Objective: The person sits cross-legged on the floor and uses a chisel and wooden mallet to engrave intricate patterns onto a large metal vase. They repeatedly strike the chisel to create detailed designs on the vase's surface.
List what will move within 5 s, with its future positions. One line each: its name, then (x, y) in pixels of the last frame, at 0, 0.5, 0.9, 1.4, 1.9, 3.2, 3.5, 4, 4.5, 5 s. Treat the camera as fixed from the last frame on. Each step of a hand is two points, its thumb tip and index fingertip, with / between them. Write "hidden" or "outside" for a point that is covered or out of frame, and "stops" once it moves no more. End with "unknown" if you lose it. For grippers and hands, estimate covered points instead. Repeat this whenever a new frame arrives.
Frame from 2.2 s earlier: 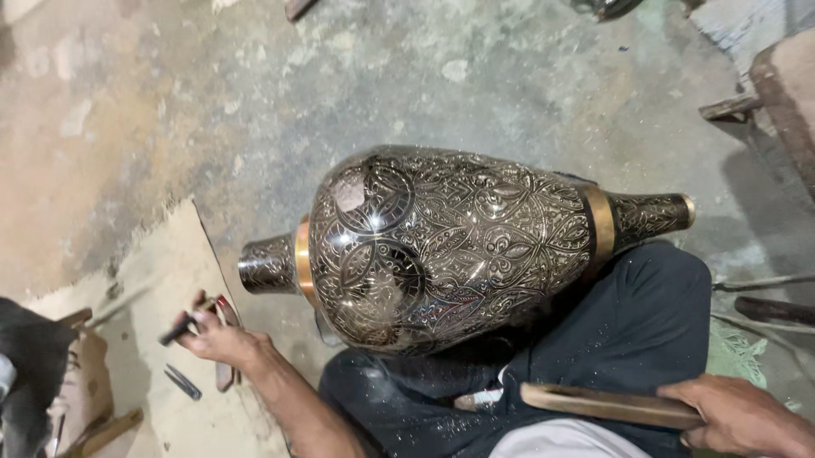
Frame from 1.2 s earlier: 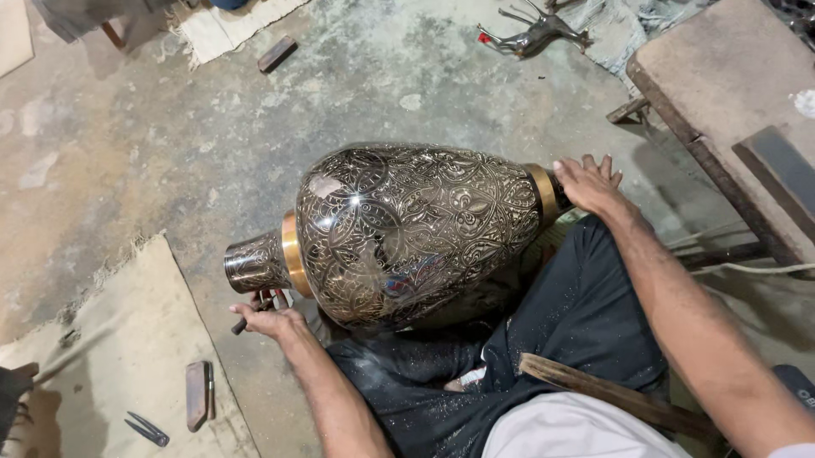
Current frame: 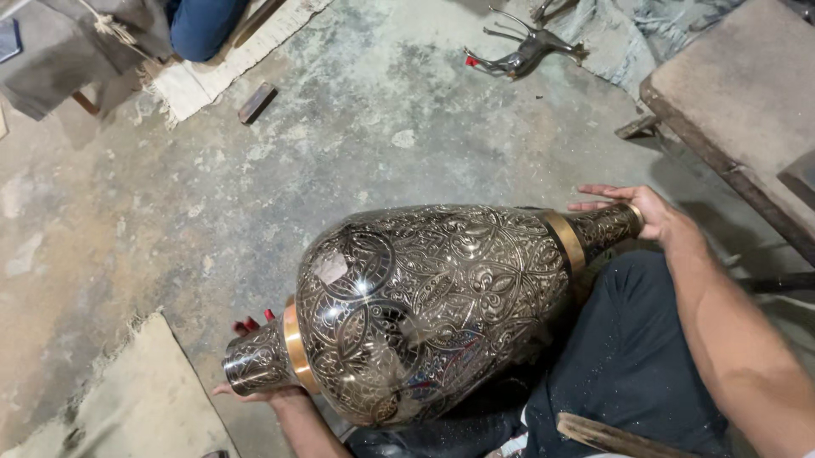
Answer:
large engraved metal vase: (430, 305) (430, 303) (433, 301) (434, 309) (431, 287) stops
dark metal chisel: hidden hidden hidden hidden (294, 446) (294, 432) (348, 383) (393, 323) (394, 312) (395, 310)
flat wooden mallet stick: (637, 444) (637, 444) (637, 444) (637, 444) (637, 444) (637, 444) (634, 406) (613, 291) (539, 147) (521, 138)
left hand: (209, 393)/(232, 337) (210, 407)/(239, 360) (216, 396)/(247, 359) (221, 406)/(246, 380) (290, 421)/(286, 427) (305, 422)/(281, 415) (368, 384)/(333, 373) (410, 326)/(382, 316) (402, 319)/(378, 315) (403, 313)/(376, 313)
right hand: (603, 189)/(576, 186) (623, 177)/(590, 181) (613, 176)/(584, 175) (680, 164)/(674, 156) (661, 242)/(648, 236) (658, 400)/(661, 384) (672, 402)/(669, 392) (690, 299)/(662, 270) (641, 175)/(643, 158) (616, 156)/(622, 142)

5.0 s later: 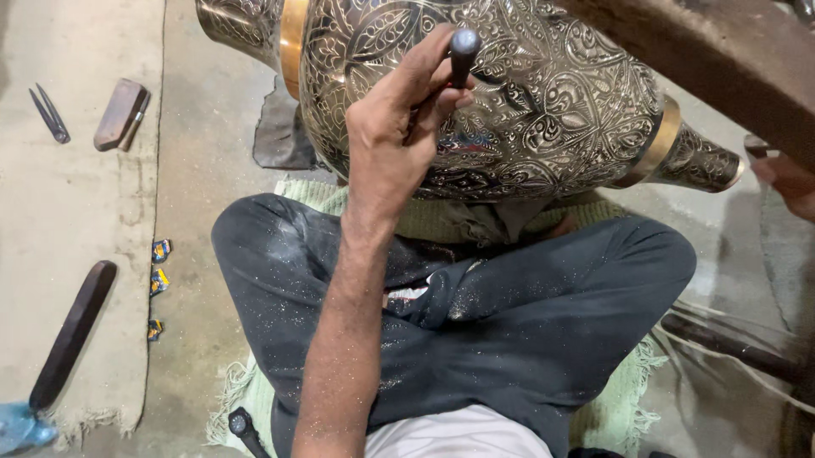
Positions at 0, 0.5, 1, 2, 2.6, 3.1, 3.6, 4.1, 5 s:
dark metal chisel: (462, 59) (474, 61) (477, 63) (462, 72) (445, 85) (440, 83) (431, 92) (423, 100) hidden
flat wooden mallet stick: (713, 64) (674, 79) (727, 70) (709, 81) (602, 85) (581, 72) (556, 84) (513, 77) (569, 103)
left hand: (456, 83)/(450, 24) (465, 83)/(468, 29) (474, 93)/(462, 41) (463, 98)/(453, 49) (453, 99)/(436, 62) (452, 101)/(439, 74) (449, 100)/(436, 78) (443, 111)/(427, 93) (445, 120)/(433, 113)
right hand: (737, 183)/(758, 176) (733, 174)/(755, 161) (688, 142)/(719, 110) (675, 132)/(707, 81) (678, 141)/(713, 78) (676, 131)/(690, 58) (677, 137)/(681, 76) (670, 144)/(681, 75) (668, 154)/(687, 97)

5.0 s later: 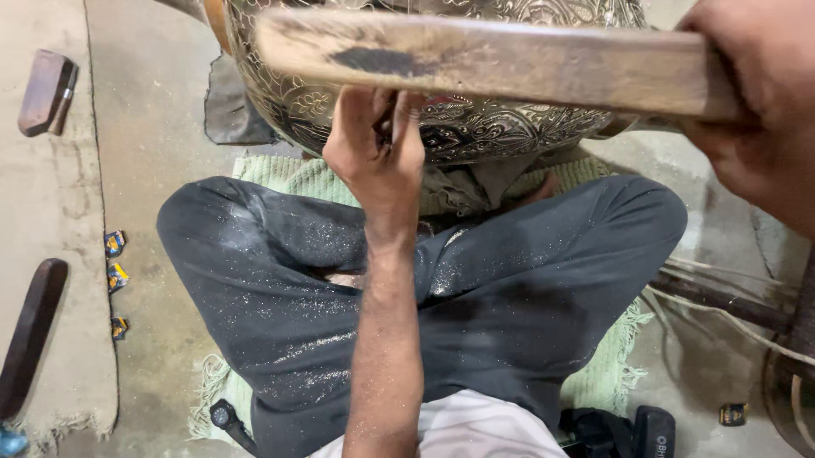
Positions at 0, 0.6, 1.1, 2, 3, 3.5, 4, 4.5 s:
flat wooden mallet stick: (522, 64) (506, 75) (405, 76) (559, 65) (443, 93) (476, 122) (409, 141) (452, 130)
left hand: (408, 93)/(393, 85) (403, 100)/(373, 72) (409, 115)/(397, 128) (409, 118)/(349, 107) (399, 115)/(364, 91) (422, 126)/(400, 104) (413, 133)/(381, 98) (426, 135)/(380, 99)
right hand: (646, 115)/(664, 49) (642, 118)/(655, 60) (631, 118)/(640, 54) (622, 122)/(624, 76) (624, 140)/(627, 64) (610, 152)/(610, 94) (613, 143)/(616, 94) (609, 121)/(613, 94)

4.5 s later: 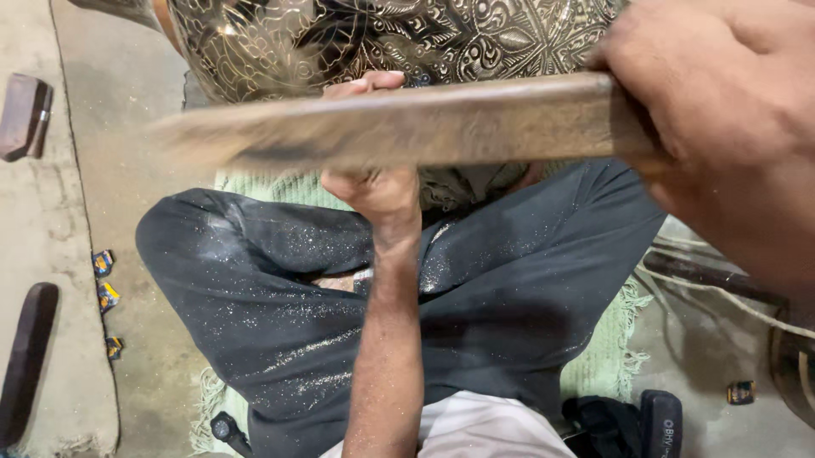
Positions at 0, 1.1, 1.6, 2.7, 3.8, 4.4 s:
flat wooden mallet stick: (427, 125) outside outside (346, 48) (413, 48) (398, 75)
left hand: (405, 128)/(353, 93) (361, 67)/(309, 9) (369, 64)/(320, 3) (355, 81)/(296, 49) (377, 97)/(346, 76) (390, 99)/(343, 73)
right hand: (594, 104)/(596, 76) (655, 33)/(647, 16) (634, 5)/outside (582, 8)/outside outside (542, 19)/(581, 1)

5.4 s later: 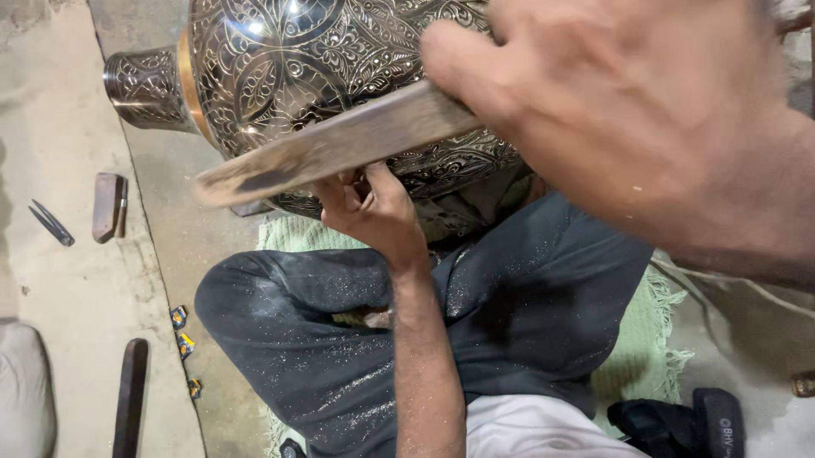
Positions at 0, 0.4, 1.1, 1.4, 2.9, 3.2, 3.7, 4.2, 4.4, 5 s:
dark metal chisel: hidden hidden (383, 118) (404, 124) (362, 154) (369, 165) (380, 166) (392, 168) (388, 170) hidden
flat wooden mallet stick: (357, 140) (393, 102) (387, 49) (464, 85) (722, 197) (694, 194) (440, 209) (443, 223) (433, 228) (417, 223)
left hand: (363, 149)/(328, 135) (372, 139)/(331, 121) (408, 128)/(395, 113) (420, 130)/(406, 112) (394, 149)/(353, 137) (393, 162)/(345, 156) (427, 175)/(356, 170) (425, 193)/(370, 165) (416, 198)/(373, 161) (414, 202)/(372, 163)
right hand: (482, 62)/(472, 47) (538, 97)/(508, 41) (610, 103)/(630, 90) (621, 115)/(641, 115) (625, 232)/(637, 235) (651, 257)/(660, 231) (627, 211)/(636, 185) (610, 198)/(646, 179) (603, 204)/(634, 193) (604, 185)/(626, 180)

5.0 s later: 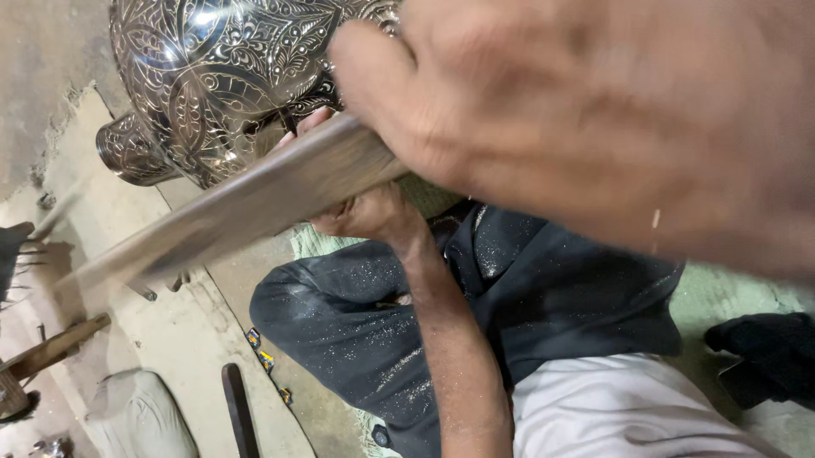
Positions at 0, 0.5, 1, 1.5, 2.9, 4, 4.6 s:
flat wooden mallet stick: (255, 206) (297, 173) (308, 149) (251, 148) (293, 127) (334, 111) (389, 60)
left hand: (337, 169)/(289, 146) (350, 149)/(299, 145) (348, 153)/(303, 145) (330, 140)/(286, 139) (341, 131)/(304, 119) (341, 125)/(333, 122) (347, 109)/(331, 101)
right hand: (468, 62)/(485, 44) (457, 70)/(461, 38) (466, 71)/(457, 39) (472, 73)/(454, 41) (507, 87)/(488, 30) (594, 67)/(582, 10) (592, 28)/outside

